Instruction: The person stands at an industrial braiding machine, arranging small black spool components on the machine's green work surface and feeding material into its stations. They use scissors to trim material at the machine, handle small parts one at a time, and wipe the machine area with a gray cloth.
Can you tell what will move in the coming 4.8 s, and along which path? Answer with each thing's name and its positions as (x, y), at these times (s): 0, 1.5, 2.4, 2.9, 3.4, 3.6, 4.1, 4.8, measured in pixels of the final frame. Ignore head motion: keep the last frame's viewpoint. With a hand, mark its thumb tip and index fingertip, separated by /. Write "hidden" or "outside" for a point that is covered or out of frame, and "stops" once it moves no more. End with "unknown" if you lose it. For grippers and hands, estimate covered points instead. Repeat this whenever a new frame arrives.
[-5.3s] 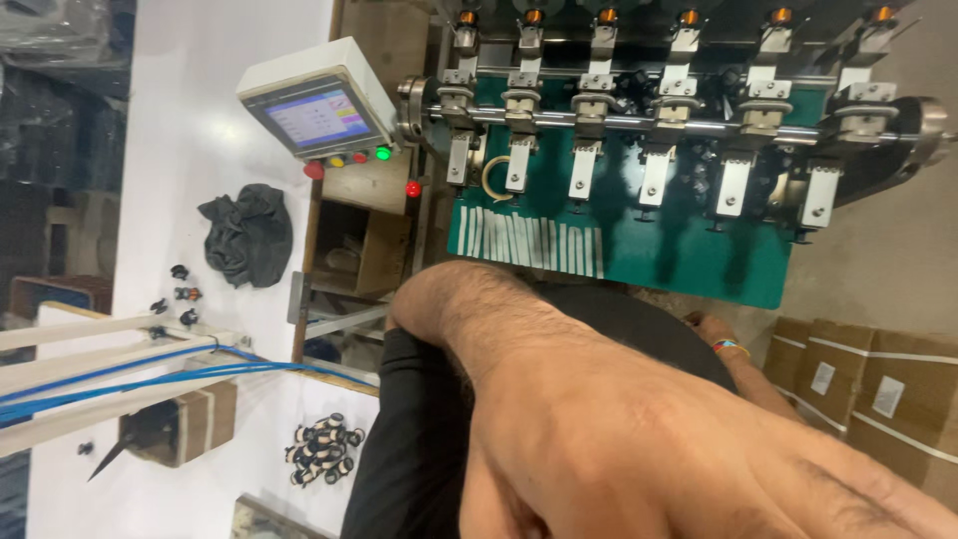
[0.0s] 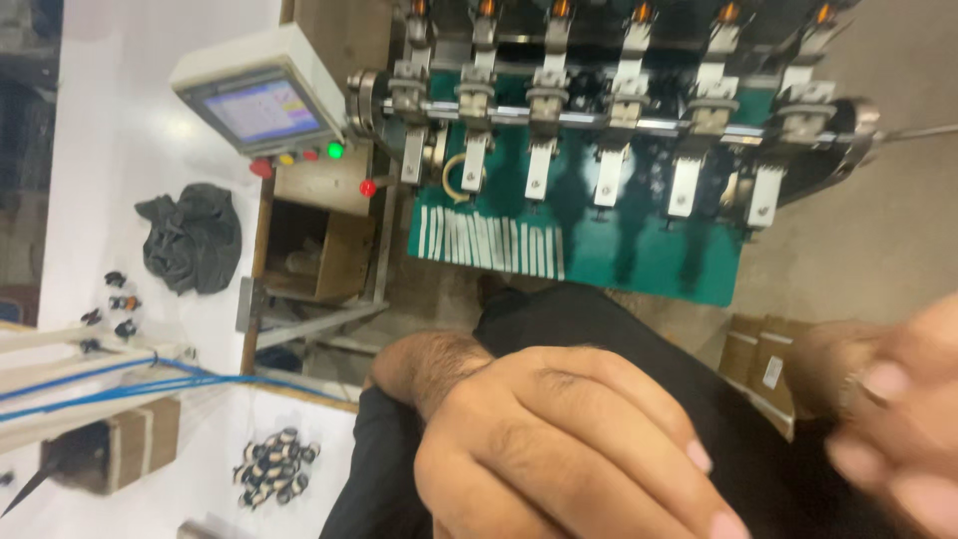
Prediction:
left hand: outside (546, 292)/(532, 292) (513, 503)/(578, 507) outside outside outside/(546, 481) (521, 296)/(511, 293) (416, 328)/(417, 339)

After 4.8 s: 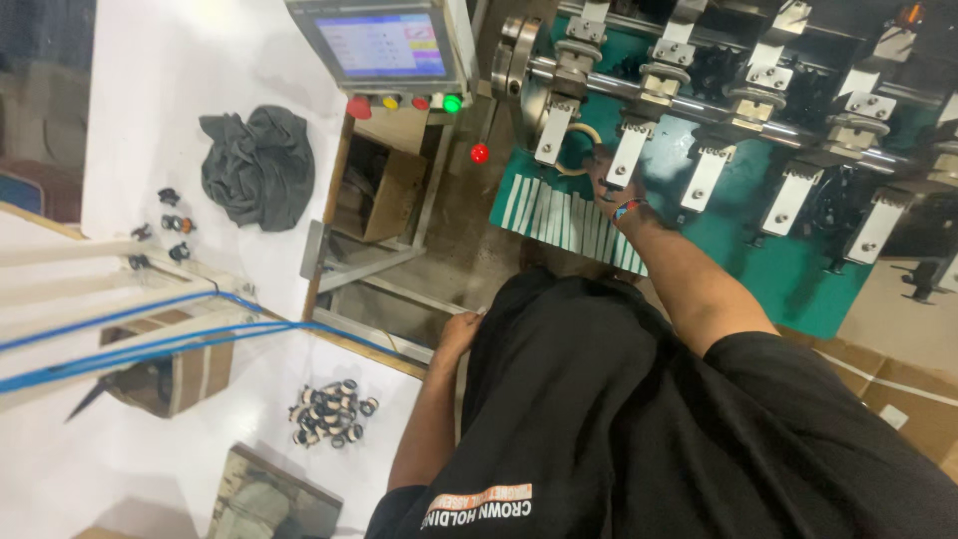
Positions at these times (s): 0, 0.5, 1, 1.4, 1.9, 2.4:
roll of cream masking tape: (575, 150) (684, 245) (663, 291) (704, 326) hidden hidden
left hand: (491, 305)/(487, 314) (509, 259)/(500, 258) (649, 291)/(668, 260) (694, 332)/(708, 299) (738, 286)/(742, 272) (753, 281)/(756, 270)
right hand: (586, 165)/(581, 153) (662, 261)/(674, 255) (644, 309)/(655, 303) (682, 341)/(689, 334) (722, 330)/(696, 341) (705, 307)/(700, 328)

